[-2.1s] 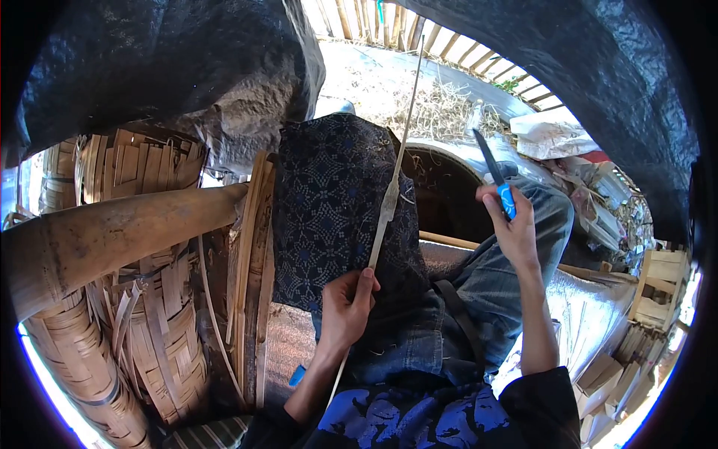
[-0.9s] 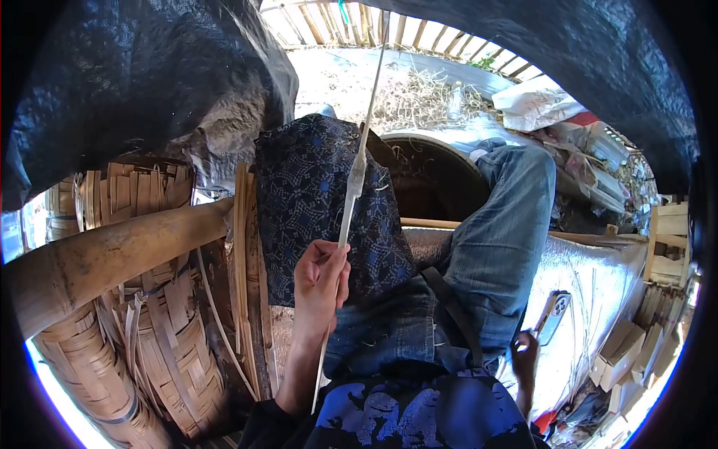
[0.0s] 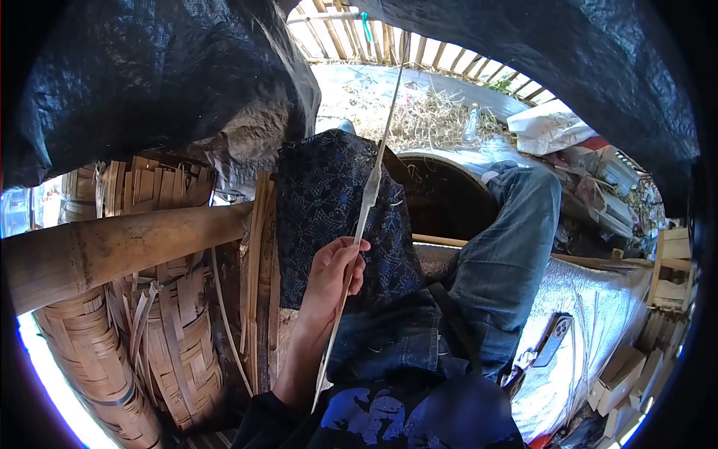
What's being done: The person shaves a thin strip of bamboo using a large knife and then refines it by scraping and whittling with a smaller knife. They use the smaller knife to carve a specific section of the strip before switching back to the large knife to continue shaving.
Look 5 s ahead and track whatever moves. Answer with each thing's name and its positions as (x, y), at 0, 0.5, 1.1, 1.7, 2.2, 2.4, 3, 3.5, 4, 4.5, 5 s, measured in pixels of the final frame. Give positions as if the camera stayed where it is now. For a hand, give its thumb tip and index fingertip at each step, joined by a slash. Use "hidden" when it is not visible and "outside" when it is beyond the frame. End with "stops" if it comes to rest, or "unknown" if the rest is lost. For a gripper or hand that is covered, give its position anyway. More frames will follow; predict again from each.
thin bamboo strip: (365, 213) (356, 209) (341, 215) (328, 223) (335, 219) (334, 237) (339, 217) (343, 223) (347, 215) (351, 210) (350, 220)
large knife: hidden hidden (503, 192) (349, 244) (348, 237) (350, 223) (348, 237) (359, 208) (343, 253) (356, 197) (357, 206)
left hand: (352, 242)/(366, 245) (343, 230)/(364, 237) (329, 245)/(346, 253) (319, 256)/(331, 260) (323, 274)/(337, 289) (323, 273)/(333, 287) (326, 271)/(336, 278) (332, 273)/(344, 280) (336, 280)/(348, 287) (341, 280)/(353, 288) (332, 284)/(344, 299)
right hand: (510, 351)/(515, 351) (508, 370)/(516, 368) (494, 320)/(509, 281) (436, 289)/(437, 261) (414, 288)/(422, 268) (413, 278)/(427, 261) (410, 285)/(425, 260) (421, 251)/(439, 234) (416, 263)/(435, 248) (415, 238)/(435, 225) (420, 252)/(437, 241)

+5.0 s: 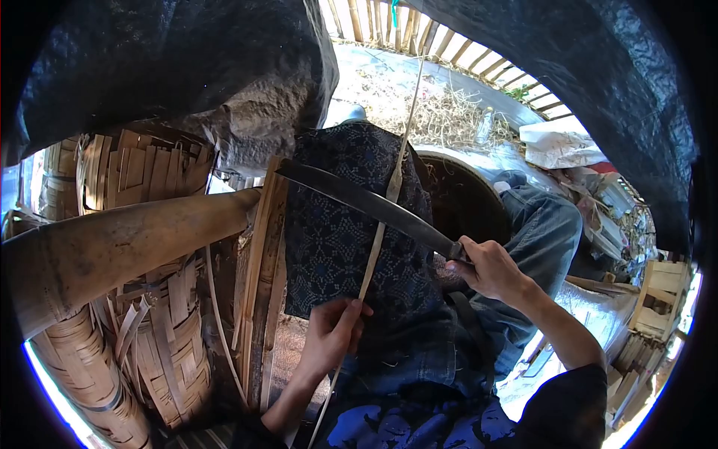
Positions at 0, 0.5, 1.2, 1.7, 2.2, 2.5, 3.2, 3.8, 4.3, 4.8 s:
thin bamboo strip: (381, 228) (377, 240) (370, 237) (382, 216) (358, 236) (370, 268) (371, 255) (350, 230) (353, 230) (355, 223)
large knife: (384, 210) (377, 224) (373, 217) (390, 176) (428, 127) (421, 134) (426, 135) (370, 222) (392, 219) (384, 217)
left hand: (357, 299)/(368, 314) (354, 289)/(367, 310) (354, 256)/(370, 280) (338, 298)/(344, 306) (310, 345)/(311, 346) (332, 377)/(331, 374) (359, 286)/(375, 301) (343, 243)/(357, 253) (345, 237)/(357, 252) (343, 239)/(339, 270)
right hand: (447, 267)/(465, 257) (440, 283)/(453, 271) (431, 274)/(448, 266) (437, 232)/(455, 233) (446, 174)/(434, 205) (437, 150)/(420, 186) (442, 194)/(435, 214) (448, 278)/(445, 257) (466, 273)/(485, 261) (454, 287)/(451, 259)

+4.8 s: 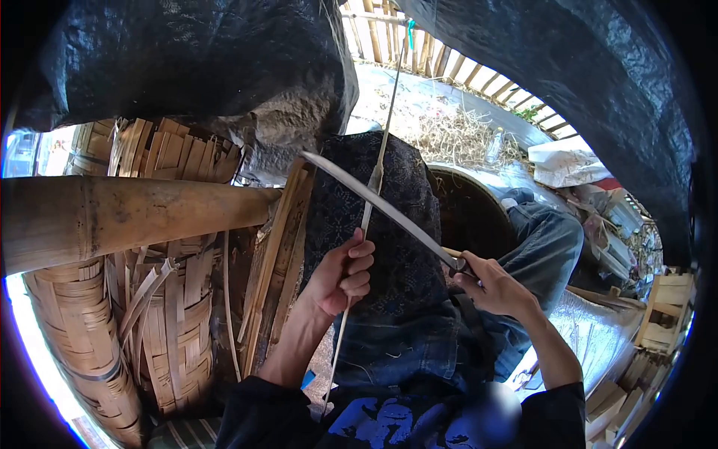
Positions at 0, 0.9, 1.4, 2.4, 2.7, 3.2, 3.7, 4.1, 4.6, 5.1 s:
thin bamboo strip: (367, 214) (365, 202) (376, 215) (372, 210) (372, 217) (349, 211) (352, 226) (357, 222) (367, 208) (370, 222)
large knife: (393, 213) (375, 218) (372, 198) (377, 198) (377, 206) (373, 206) (373, 221) (382, 214) (379, 228) (381, 211)
left hand: (355, 229)/(350, 255) (354, 223)/(352, 249) (371, 229)/(369, 252) (364, 232)/(366, 249) (361, 241)/(380, 250) (338, 262)/(341, 268) (350, 245)/(348, 264) (356, 247)/(349, 264) (365, 253)/(357, 267) (367, 254)/(361, 267)
right hand: (454, 278)/(453, 255) (434, 278)/(445, 263) (426, 253)/(448, 244) (434, 253)/(453, 247) (437, 265)/(453, 259) (430, 264)/(448, 261) (438, 270)/(460, 264) (444, 263)/(468, 255) (446, 262)/(475, 253) (440, 256)/(468, 246)

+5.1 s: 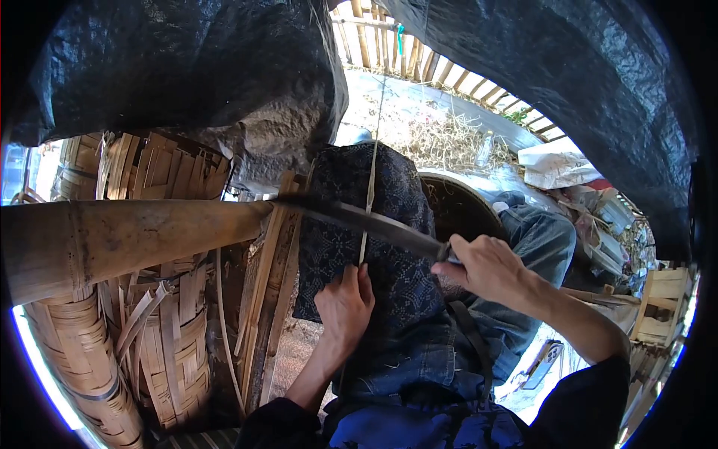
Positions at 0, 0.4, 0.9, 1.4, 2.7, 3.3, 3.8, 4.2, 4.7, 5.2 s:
thin bamboo strip: (365, 236) (368, 239) (371, 231) (371, 215) (371, 236) (372, 238) (378, 219) (366, 224) stops
large knife: (376, 226) (374, 231) (374, 214) (387, 201) (375, 225) (373, 223) (385, 200) (370, 211) (386, 185) (369, 246)
right hand: (436, 269)/(463, 258) (439, 263)/(467, 256) (437, 255)/(464, 244) (448, 246)/(475, 238) (433, 264)/(462, 257) (431, 261)/(461, 251) (439, 241)/(463, 241) (435, 251)/(462, 245) (429, 243)/(452, 245) (436, 280)/(461, 273)

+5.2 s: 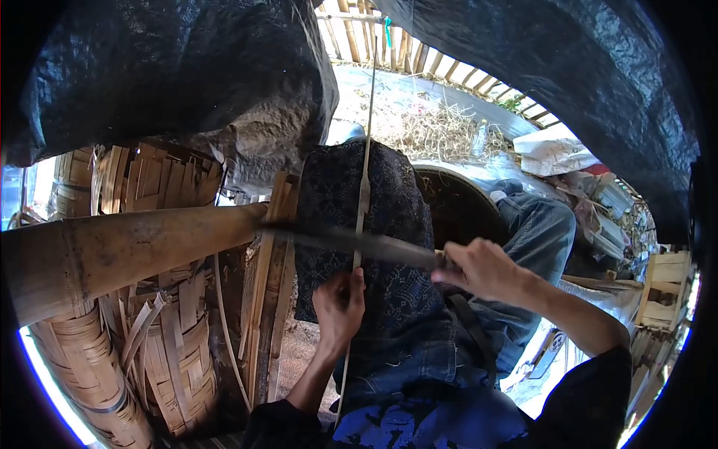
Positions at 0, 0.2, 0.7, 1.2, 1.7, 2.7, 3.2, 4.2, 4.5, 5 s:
thin bamboo strip: (360, 224) (358, 241) (362, 229) (366, 221) (369, 226) (369, 220) (366, 230) (353, 224) (356, 224) (360, 235)
large knife: (365, 244) (365, 232) (362, 212) (363, 239) (368, 206) (369, 198) (369, 217) (350, 239) (355, 247) (365, 227)
right hand: (434, 276)/(460, 267) (431, 267)/(455, 260) (424, 249)/(451, 245) (427, 266)/(453, 257) (429, 244)/(457, 243) (428, 241)/(452, 239) (432, 247)/(455, 249) (418, 270)/(443, 262) (424, 280)/(448, 271) (424, 254)/(452, 261)

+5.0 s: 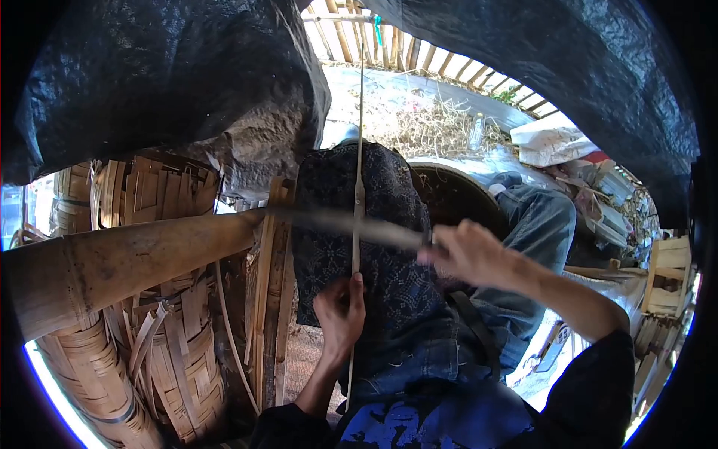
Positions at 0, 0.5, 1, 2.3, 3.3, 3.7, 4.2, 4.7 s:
thin bamboo strip: (357, 236) (357, 242) (359, 224) (362, 229) (360, 223) (363, 222) (364, 227) (369, 232)
large knife: (361, 228) (358, 231) (366, 206) (354, 250) (357, 241) (361, 233) (357, 241) (356, 246)
right hand: (421, 252)/(451, 258) (420, 259)/(448, 256) (425, 242)/(446, 246) (420, 277)/(451, 269) (427, 267)/(454, 263) (419, 265)/(448, 260) (422, 268)/(450, 268) (421, 272)/(452, 268)

